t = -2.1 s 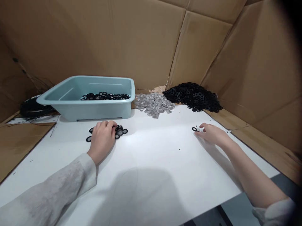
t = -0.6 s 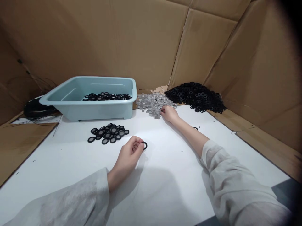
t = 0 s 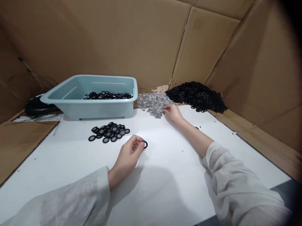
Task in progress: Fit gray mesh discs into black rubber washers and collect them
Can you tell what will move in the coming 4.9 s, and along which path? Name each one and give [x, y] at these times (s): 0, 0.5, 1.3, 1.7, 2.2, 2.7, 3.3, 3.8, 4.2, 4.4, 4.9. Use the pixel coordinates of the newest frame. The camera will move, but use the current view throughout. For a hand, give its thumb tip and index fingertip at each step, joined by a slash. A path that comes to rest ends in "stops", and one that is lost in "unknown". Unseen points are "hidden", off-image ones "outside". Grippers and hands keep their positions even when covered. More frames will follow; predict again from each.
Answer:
black rubber washer: [144, 144] [137, 137] [142, 139] [142, 141] [142, 139] [142, 145] [144, 142] [142, 145] stops
gray mesh disc: [164, 110] [143, 135] [142, 141] [142, 143] [142, 140] [142, 145] stops
left hand: [145, 142]/[144, 145] [137, 136]/[135, 139] [142, 139]/[141, 145] [141, 139]/[141, 145] [142, 139]/[139, 145] [141, 138]/[137, 149] [142, 142]/[138, 147] [142, 139]/[139, 149] [143, 141]/[138, 148] [141, 139]/[139, 148] [144, 142]/[138, 149]
right hand: [165, 110]/[163, 110] [144, 136]/[145, 135] [140, 144]/[144, 143] [141, 146]/[145, 145] [142, 140]/[146, 141] [140, 144]/[144, 146] [143, 141]/[146, 144] [141, 144]/[145, 147] [143, 142]/[146, 144] [142, 145]/[145, 146] [143, 142]/[145, 146]

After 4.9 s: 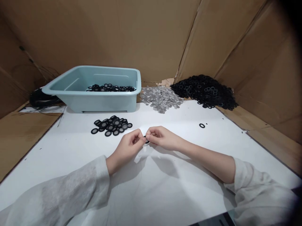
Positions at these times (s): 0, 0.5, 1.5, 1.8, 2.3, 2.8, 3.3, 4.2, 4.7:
black rubber washer: [147, 139] [145, 135] [145, 134] [145, 134] [143, 134] [143, 136] [145, 140] hidden hidden
black rubber washer: [202, 126] [202, 126] [202, 126] [202, 126] [202, 126] [202, 126] [202, 126] [204, 124] [197, 122]
gray mesh disc: [147, 139] [145, 135] [145, 134] [145, 135] [143, 136] hidden hidden hidden hidden
left hand: [147, 137]/[140, 144] [144, 135]/[141, 142] [144, 133]/[140, 141] [144, 134]/[141, 141] [144, 135]/[142, 139] [144, 137]/[144, 139] [143, 142]/[143, 144] [127, 122]/[127, 123] [147, 143]/[147, 149]
right hand: [146, 137]/[148, 141] [144, 134]/[148, 138] [145, 139]/[141, 132] [145, 139]/[141, 133] [146, 136]/[140, 133] [146, 136]/[138, 134] [147, 138]/[139, 142] [200, 123]/[198, 123] [187, 125]/[187, 125]

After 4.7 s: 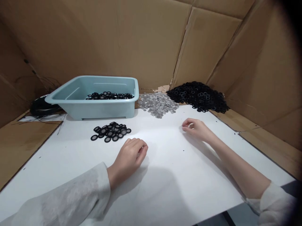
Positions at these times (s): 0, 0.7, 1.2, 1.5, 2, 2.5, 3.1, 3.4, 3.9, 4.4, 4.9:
black rubber washer: [191, 126] [142, 140] [144, 142] [139, 137] [139, 136] [142, 137] [141, 139] [143, 137] [141, 142] [142, 139] [144, 146]
gray mesh disc: hidden hidden [165, 112] [162, 115] [140, 139] [142, 140] [141, 140] [143, 139] [141, 143] [142, 141] [143, 147]
left hand: [145, 147]/[146, 153] [140, 141]/[143, 139] [141, 143]/[145, 141] [138, 138]/[140, 136] [138, 135]/[137, 140] [141, 136]/[140, 141] [139, 137]/[138, 143] [140, 137]/[138, 145] [141, 136]/[137, 146] [142, 139]/[138, 145] [143, 139]/[140, 147]
right hand: [183, 128]/[183, 128] [164, 116]/[163, 114] [166, 113]/[165, 112] [161, 114]/[161, 115] [141, 140]/[143, 140] [141, 142]/[145, 138] [141, 141]/[145, 142] [142, 138]/[146, 140] [141, 142]/[143, 143] [142, 140]/[145, 143] [143, 142]/[145, 145]

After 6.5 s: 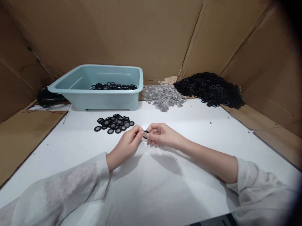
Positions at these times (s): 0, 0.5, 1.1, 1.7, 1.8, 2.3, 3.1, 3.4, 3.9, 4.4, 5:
black rubber washer: [146, 134] [147, 133] [146, 133] [145, 133] [145, 133] [143, 132] [142, 132] [142, 130] [143, 133] [139, 132] [135, 132]
left hand: [143, 131]/[142, 138] [146, 132]/[140, 138] [146, 134]/[143, 141] [144, 133]/[140, 139] [143, 132]/[141, 139] [143, 132]/[141, 135] [143, 132]/[142, 136] [144, 131]/[143, 134] [143, 135]/[143, 139] [143, 139]/[143, 143] [135, 133]/[135, 137]
right hand: [145, 135]/[147, 137] [147, 132]/[149, 135] [145, 133]/[148, 137] [144, 132]/[148, 136] [144, 132]/[147, 137] [145, 132]/[146, 135] [144, 132]/[146, 134] [146, 130]/[145, 129] [147, 134]/[138, 133] [145, 137]/[138, 141] [145, 128]/[138, 131]

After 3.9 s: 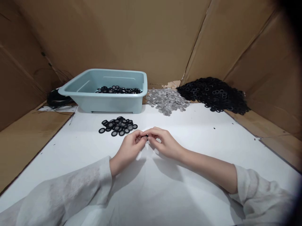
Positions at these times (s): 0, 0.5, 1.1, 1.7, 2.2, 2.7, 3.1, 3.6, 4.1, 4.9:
black rubber washer: [146, 136] [142, 136] [138, 135] hidden hidden hidden hidden hidden hidden hidden
bunch of black washers with mesh centers: [118, 126] [118, 126] [118, 126] [119, 126] [119, 129] [122, 127] [121, 129] [111, 85] [113, 89] hidden
left hand: [146, 139]/[146, 142] [146, 142]/[145, 146] [138, 136]/[138, 140] [108, 118]/[109, 114] [116, 121]/[119, 119] [117, 122]/[121, 127] [117, 121]/[119, 127] [104, 75]/[108, 84] unknown
right hand: [150, 137]/[141, 136] [147, 140]/[141, 145] [148, 132]/[141, 134] [123, 140]/[127, 118] [112, 139]/[114, 121] [117, 136]/[117, 123] [116, 134]/[117, 124] [104, 92]/[105, 81] [117, 73]/[120, 82] [121, 140]/[121, 132]

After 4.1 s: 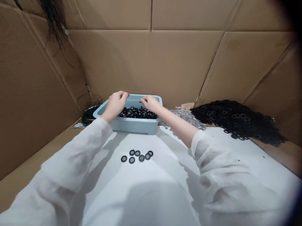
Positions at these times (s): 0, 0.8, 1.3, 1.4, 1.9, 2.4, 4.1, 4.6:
small handful of black washers with mesh centers: [130, 157] [132, 156] [131, 157] [130, 156] [128, 162] [144, 151] hidden hidden
right hand: [140, 100]/[142, 106] [139, 161]/[140, 153] [143, 157]/[141, 155] [144, 153]/[143, 153] [149, 146]/[149, 150] [148, 153]/[149, 154] [243, 45]/[227, 46] [223, 110]/[232, 108]

